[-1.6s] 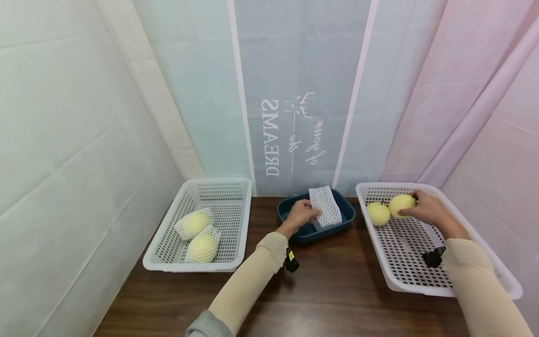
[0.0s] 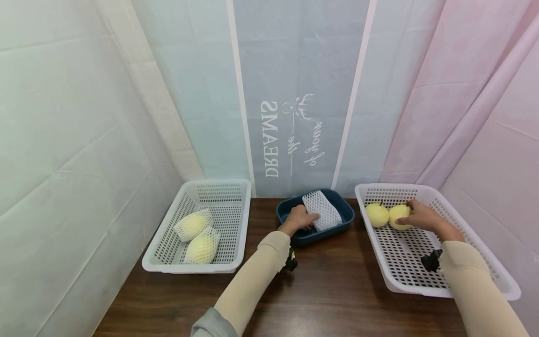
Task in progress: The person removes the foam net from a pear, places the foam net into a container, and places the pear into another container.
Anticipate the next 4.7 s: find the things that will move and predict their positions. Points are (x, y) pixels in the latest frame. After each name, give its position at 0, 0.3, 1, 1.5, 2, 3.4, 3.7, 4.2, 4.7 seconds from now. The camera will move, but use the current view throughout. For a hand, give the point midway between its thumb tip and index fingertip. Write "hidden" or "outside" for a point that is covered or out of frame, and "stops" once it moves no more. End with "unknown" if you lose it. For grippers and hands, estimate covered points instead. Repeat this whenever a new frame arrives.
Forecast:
left hand: (322, 221) (319, 219) (318, 217) (317, 211) (312, 206) (302, 209) (296, 207) (285, 204) (274, 202)
right hand: (411, 214) (413, 210) (413, 200) (400, 197) (384, 202) (343, 207) (333, 210) (316, 212) (297, 216)

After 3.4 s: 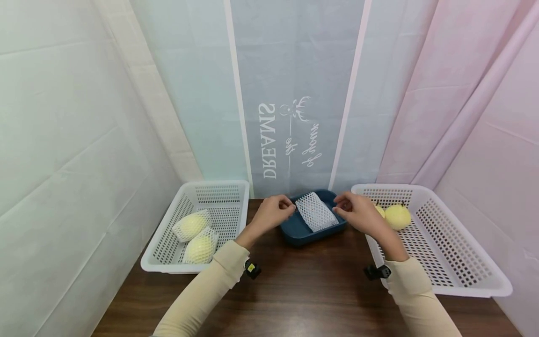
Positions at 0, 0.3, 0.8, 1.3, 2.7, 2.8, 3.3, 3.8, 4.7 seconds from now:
left hand: (299, 209) (293, 207) (283, 204) (271, 202) (227, 199) (226, 199) (216, 201) (208, 207) (201, 220)
right hand: (340, 207) (330, 210) (313, 211) (295, 216) (261, 220) (260, 220) (254, 220) (250, 220) (246, 225)

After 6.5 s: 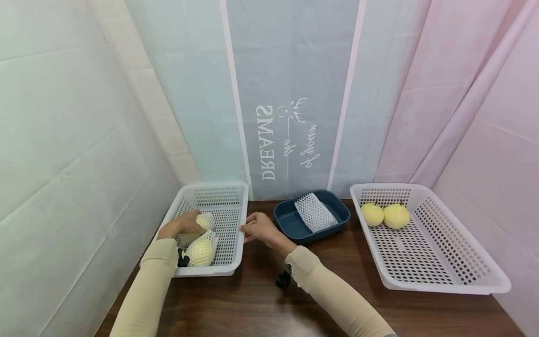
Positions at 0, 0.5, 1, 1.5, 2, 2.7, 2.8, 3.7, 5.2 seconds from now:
yellow pear: (199, 223) (203, 218) (206, 214) (210, 210) (216, 207) (227, 202) (229, 202) (242, 203) (267, 209)
white foam net: (202, 222) (205, 217) (208, 212) (212, 209) (218, 206) (229, 200) (230, 201) (244, 202) (268, 208)
left hand: (204, 224) (208, 218) (211, 214) (218, 212) (223, 209) (236, 204) (237, 203) (251, 201) (273, 207)
right hand: (244, 228) (244, 228) (244, 228) (244, 228) (246, 225) (251, 216) (251, 215) (255, 212) (281, 211)

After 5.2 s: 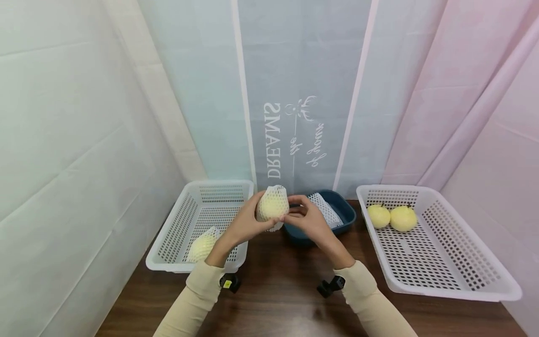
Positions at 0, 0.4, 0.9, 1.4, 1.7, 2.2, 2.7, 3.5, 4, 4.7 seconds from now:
yellow pear: (273, 207) (278, 210) (285, 217) (290, 224) (293, 229) (295, 239) (296, 248) (299, 258) stops
white foam net: (274, 206) (279, 209) (285, 216) (291, 223) (294, 228) (296, 238) (297, 247) (300, 257) stops
left hand: (278, 206) (283, 210) (289, 217) (296, 225) (299, 230) (301, 239) (303, 250) (306, 260) stops
right hand: (287, 209) (293, 213) (299, 219) (305, 227) (307, 233) (310, 241) (310, 251) (313, 263) (313, 262) (310, 243)

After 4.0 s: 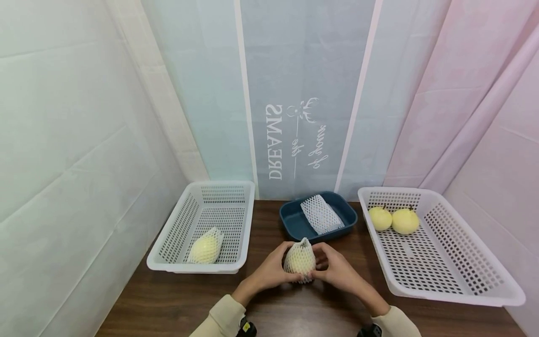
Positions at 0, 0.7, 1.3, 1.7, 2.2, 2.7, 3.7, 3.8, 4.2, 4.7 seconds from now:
left hand: (307, 262) (307, 263) (307, 264) (307, 265) (306, 265) (301, 265) (299, 266) (299, 266) (298, 264) (296, 261)
right hand: (313, 264) (311, 245) (306, 247) (306, 255) (306, 262) (305, 264) (304, 263) (305, 262) (306, 259) (305, 255)

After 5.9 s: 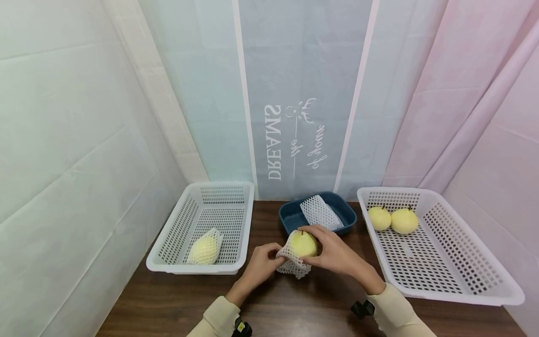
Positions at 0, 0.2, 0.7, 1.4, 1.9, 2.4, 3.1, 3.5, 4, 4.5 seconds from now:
yellow pear: (304, 245) (305, 243) (308, 236) (315, 227) (319, 223) (324, 218) (331, 212) (334, 210) (340, 208) (345, 206)
white foam net: (292, 259) (292, 258) (294, 256) (294, 251) (295, 246) (298, 241) (297, 232) (298, 227) (299, 223) (302, 218)
left hand: (291, 258) (291, 258) (290, 257) (288, 255) (289, 251) (293, 245) (292, 238) (293, 234) (294, 231) (297, 227)
right hand: (303, 246) (304, 244) (308, 236) (316, 228) (321, 223) (326, 218) (331, 212) (336, 210) (341, 207) (346, 205)

